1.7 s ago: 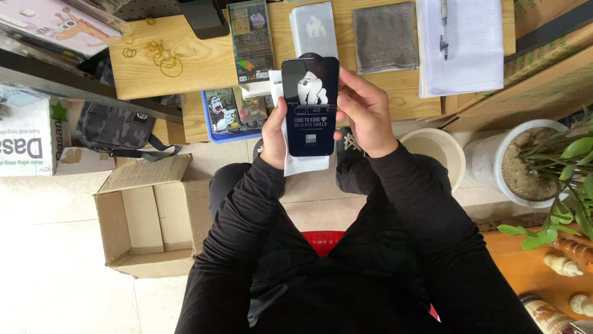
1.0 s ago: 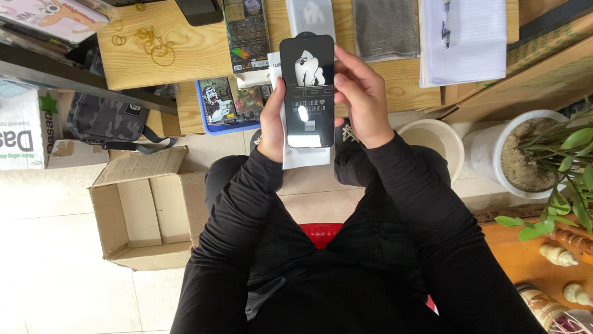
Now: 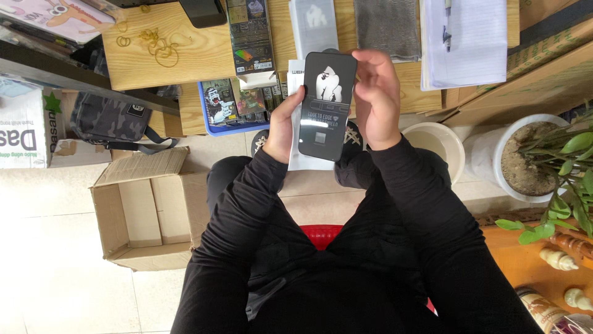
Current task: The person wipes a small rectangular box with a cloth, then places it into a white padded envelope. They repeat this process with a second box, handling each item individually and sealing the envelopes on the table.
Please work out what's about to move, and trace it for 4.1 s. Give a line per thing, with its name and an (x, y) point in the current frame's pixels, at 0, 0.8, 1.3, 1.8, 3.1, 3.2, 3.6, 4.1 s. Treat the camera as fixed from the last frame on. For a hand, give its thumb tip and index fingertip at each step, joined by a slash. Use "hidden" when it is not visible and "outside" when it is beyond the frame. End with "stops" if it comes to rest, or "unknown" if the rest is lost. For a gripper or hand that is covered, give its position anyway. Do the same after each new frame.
black glass screen protector with gorilla print: (326, 105) (345, 119) (364, 105) (375, 93) (373, 90) (369, 91) (334, 87) hidden
white translucent sleeve: (296, 130) (313, 137) (313, 115) (313, 134) (338, 159) (341, 157) (322, 140) (312, 129)
left hand: (305, 92)/(330, 93) (325, 111)/(342, 102) (321, 103)/(320, 105) (325, 106)/(323, 108) (352, 139)/(354, 139) (352, 135)/(353, 135) (328, 108)/(325, 112) (314, 95)/(315, 94)
right hand: (358, 93)/(356, 61) (385, 59)/(335, 64) (399, 49)/(350, 62) (426, 37)/(372, 42) (425, 36)/(370, 43) (420, 37)/(366, 42) (362, 65)/(324, 71) (320, 114)/(311, 91)

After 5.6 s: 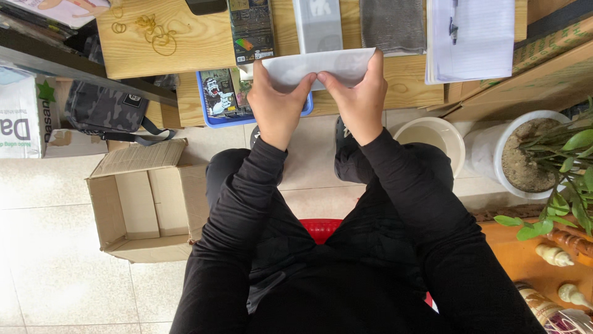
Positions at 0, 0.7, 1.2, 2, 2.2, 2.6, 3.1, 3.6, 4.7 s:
white translucent sleeve: (318, 68) (318, 63) (321, 59) (301, 59) (313, 59) (321, 68) (317, 60) (315, 57) (256, 34)
left hand: (315, 79)/(276, 79) (292, 69)/(282, 60) (288, 67)/(284, 60) (270, 63)/(240, 31) (276, 65)/(283, 61) (315, 80)/(281, 70) (294, 71)/(278, 61) (282, 67)/(280, 60) (238, 54)/(235, 35)
right hand: (321, 78)/(361, 75) (338, 69)/(349, 56) (344, 65)/(351, 58) (346, 73)/(349, 32) (343, 61)/(347, 59) (322, 78)/(354, 73) (337, 69)/(348, 59) (347, 63)/(342, 56) (304, 98)/(300, 79)

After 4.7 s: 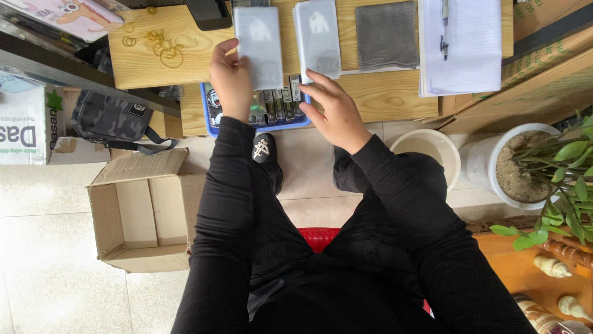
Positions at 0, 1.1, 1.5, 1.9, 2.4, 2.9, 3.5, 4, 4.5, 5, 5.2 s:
white translucent sleeve: (258, 48) (255, 31) (254, 38) stops
white translucent sleeve: (318, 40) (319, 41) (318, 40) (330, 36) (288, 67) (291, 100) (308, 113) (343, 144) (352, 152) (356, 166) (350, 158)
black glass screen protector with gorilla print: hidden hidden hidden hidden hidden hidden (314, 53) (359, 101) (375, 97) (421, 87) (392, 101)
left hand: (240, 67)/(238, 49) (279, 64)/(244, 43) (288, 65)/(269, 44) (299, 78)/(292, 65) (251, 55)/(298, 39) (259, 88)/(319, 81) (283, 100)/(332, 105) (334, 127)/(351, 109) (330, 131)/(369, 130) (341, 151)/(373, 149) (336, 133)/(376, 141)
right hand: (303, 108)/(299, 90) (322, 74)/(339, 59) (315, 72)/(333, 65) (330, 69)/(345, 70) (312, 103)/(313, 103) (305, 136)/(307, 142) (353, 99)/(343, 96) (361, 102)/(362, 102) (411, 82)/(369, 58) (494, 56)/(454, 38) (455, 53)/(406, 51)

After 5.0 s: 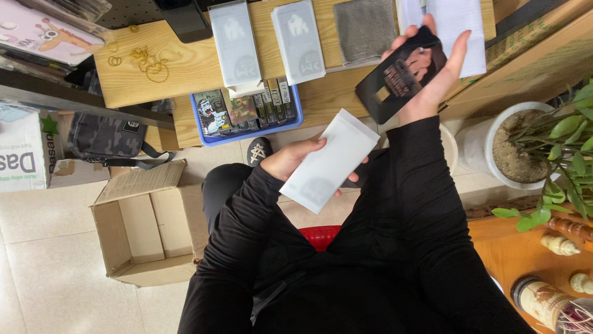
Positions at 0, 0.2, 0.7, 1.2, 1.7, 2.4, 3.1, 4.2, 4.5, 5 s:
white translucent sleeve: (330, 161) (326, 153) (316, 183) (301, 172) (270, 162) (270, 161) (274, 163) (288, 177) (280, 163) (284, 166)
black glass screen protector with gorilla print: (401, 76) (372, 93) (329, 128) (312, 117) (278, 102) (271, 101) (279, 104) (312, 129) (284, 104) (284, 107)
left hand: (326, 147)/(359, 142) (320, 130)/(361, 134) (304, 109)/(354, 123) (287, 109)/(331, 107) (250, 96)/(290, 84) (244, 93)/(288, 84) (252, 93)/(294, 89) (299, 114)/(332, 126) (262, 94)/(298, 94) (262, 95)/(303, 88)
right hand: (469, 39)/(427, 24) (429, 39)/(380, 42) (351, 72)/(316, 80) (336, 111)/(323, 63) (292, 164)/(268, 125) (292, 168)/(266, 137) (300, 165)/(278, 126) (338, 121)/(323, 73) (298, 177)/(273, 136) (296, 162)/(270, 125)

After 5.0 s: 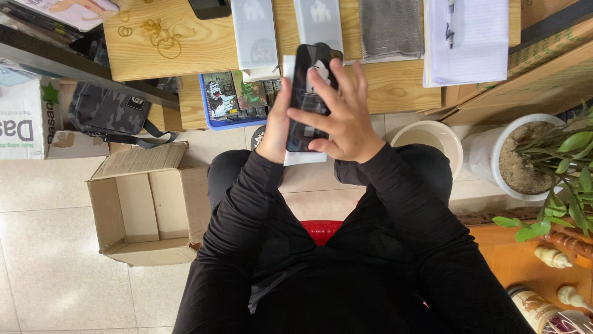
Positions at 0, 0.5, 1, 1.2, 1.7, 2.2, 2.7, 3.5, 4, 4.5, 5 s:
white translucent sleeve: (301, 158) (321, 90) (315, 91) (306, 88) (310, 161) (303, 149) (286, 132) (302, 135) (288, 128) (285, 147) (298, 169)
black glass screen protector with gorilla print: (307, 96) (334, 118) (330, 112) (328, 110) (323, 105) (297, 89) (259, 76) (280, 84) (266, 79) (285, 83) (323, 115)
left hand: (287, 82)/(328, 78) (316, 98)/(356, 115) (319, 104)/(338, 87) (311, 101)/(338, 92) (295, 98)/(339, 102) (269, 83)/(295, 72) (225, 74)/(273, 46) (248, 79)/(288, 59) (227, 74)/(276, 53) (253, 70)/(307, 66) (309, 95)/(336, 92)
right hand: (313, 154)/(290, 114) (352, 120)/(337, 72) (337, 124)/(333, 72) (349, 113)/(348, 60) (354, 109)/(358, 53) (333, 125)/(325, 71) (315, 151)/(296, 105) (308, 175)/(282, 134) (328, 152)/(306, 111) (306, 177)/(278, 143) (364, 114)/(350, 58)

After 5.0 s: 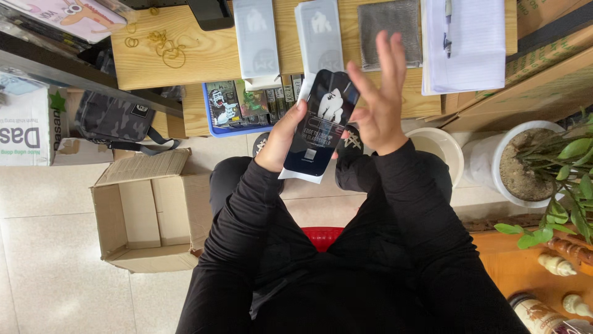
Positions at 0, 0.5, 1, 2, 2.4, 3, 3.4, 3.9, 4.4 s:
white translucent sleeve: (298, 175) (276, 158) (296, 172) (298, 117) (319, 121) (328, 121) (323, 111) (304, 107) (307, 106)
black glass screen protector with gorilla print: (322, 122) (293, 94) (322, 124) (330, 119) (334, 117) (352, 112) (349, 107) (358, 118) (354, 114)
left hand: (309, 103)/(335, 100) (260, 79)/(311, 74) (307, 106)/(330, 114) (304, 96)/(296, 66) (346, 153)/(312, 68) (354, 159)/(333, 81) (359, 153)/(323, 73) (323, 112)/(328, 91) (319, 101)/(323, 94)
right hand: (362, 122)/(348, 68) (293, 189)/(268, 159) (345, 139)/(330, 96) (336, 167)/(302, 129) (361, 134)/(331, 98) (392, 96)/(351, 72) (380, 101)/(336, 78) (402, 88)/(342, 95) (396, 84)/(336, 98)

